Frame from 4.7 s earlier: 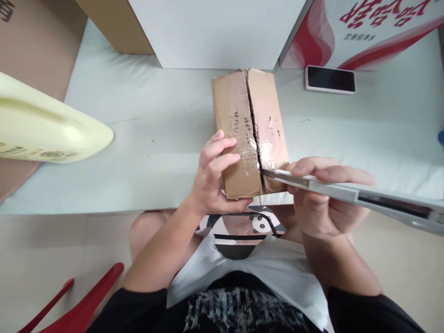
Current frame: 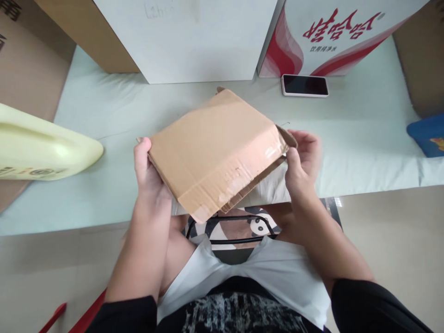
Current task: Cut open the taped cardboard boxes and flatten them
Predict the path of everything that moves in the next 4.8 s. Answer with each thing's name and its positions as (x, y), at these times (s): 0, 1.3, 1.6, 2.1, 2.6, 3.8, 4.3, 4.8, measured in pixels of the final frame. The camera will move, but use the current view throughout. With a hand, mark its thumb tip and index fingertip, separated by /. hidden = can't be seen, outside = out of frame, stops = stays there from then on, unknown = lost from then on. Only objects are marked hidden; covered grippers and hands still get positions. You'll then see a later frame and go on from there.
small brown taped cardboard box: (216, 153) (185, 161) (190, 158) (184, 153) (193, 159) outside (408, 44) (408, 44)
left hand: (147, 132)/(174, 135) (111, 148)/(134, 123) (131, 162)/(141, 128) (113, 167)/(122, 123) (101, 156)/(121, 123) (124, 141)/(173, 142) (126, 144)/(169, 151) (130, 156)/(134, 152)
right hand: (291, 147)/(293, 138) (257, 178)/(247, 179) (239, 176)/(241, 145) (237, 174)/(238, 145) (296, 138)/(283, 137) (416, 117)/(438, 135) (423, 80)/(399, 76) (270, 128)/(266, 130)

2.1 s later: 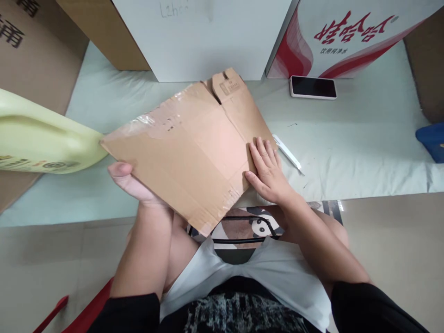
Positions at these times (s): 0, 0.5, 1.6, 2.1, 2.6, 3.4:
small brown taped cardboard box: (193, 150) (202, 156) outside (423, 46) stops
small brown taped cardboard box: (111, 37) (111, 37) (111, 37) (111, 37) (111, 37) (82, 4)
left hand: (128, 161)/(136, 118) (117, 150)/(135, 118) (139, 135)/(185, 139) (141, 139)/(180, 147) (144, 151)/(147, 147) (140, 159)/(133, 164)
right hand: (243, 173)/(246, 144) (305, 138)/(291, 137) (428, 121)/outside (436, 83)/(411, 79) (278, 128)/(274, 130) (86, 19)/(84, 25)

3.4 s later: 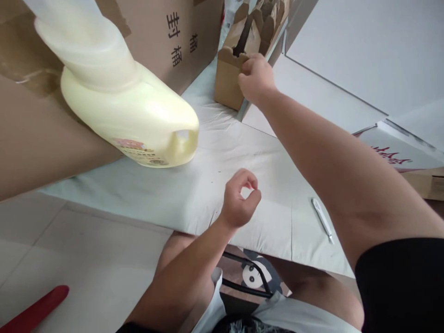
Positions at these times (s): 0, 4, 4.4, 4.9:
small brown taped cardboard box: (236, 67) (321, 212) (312, 213) (319, 202)
left hand: (258, 190)/(250, 192) (328, 188)/(307, 153) (322, 203)/(278, 194) (319, 207)/(299, 192)
right hand: (240, 78)/(235, 80) (392, 265)/(390, 278) (381, 265)/(382, 270) (350, 238)/(378, 222)

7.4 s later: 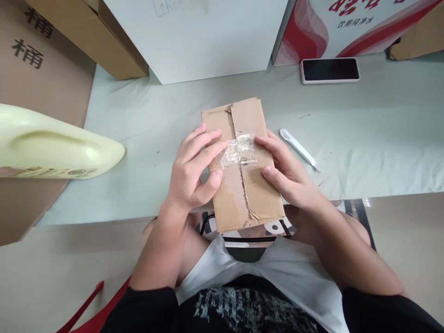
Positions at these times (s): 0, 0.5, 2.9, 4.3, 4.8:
white utility knife: (298, 149) (298, 149) (309, 225) (265, 202) (270, 204)
left hand: (218, 173)/(230, 141) (223, 184)/(239, 146) (233, 178)/(243, 152) (234, 178)/(238, 157) (234, 178)/(240, 156)
right hand: (260, 172)/(251, 141) (260, 172)/(251, 142) (270, 211)/(268, 219) (248, 207)/(252, 218) (252, 205)/(256, 220)

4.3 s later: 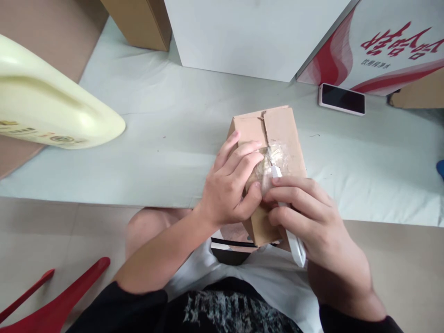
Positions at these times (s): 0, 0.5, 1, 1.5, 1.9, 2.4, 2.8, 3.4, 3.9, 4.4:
white utility knife: (286, 211) (291, 214) (288, 211) (294, 219) (299, 221) (297, 221) (298, 222) (296, 223) (293, 223) (296, 227)
right hand: (269, 213)/(273, 225) (274, 212)/(278, 228) (271, 208)/(271, 219) (278, 212)/(281, 230) (282, 215)/(287, 235) (273, 216)/(286, 233) (264, 222)/(291, 235) (263, 216)/(286, 229) (261, 220)/(282, 229) (264, 225)/(289, 236)

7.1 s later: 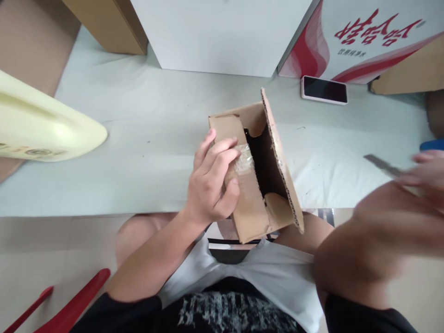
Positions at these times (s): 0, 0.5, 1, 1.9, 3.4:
small brown taped cardboard box: (255, 171) (232, 146) (214, 126) (230, 120) (208, 134)

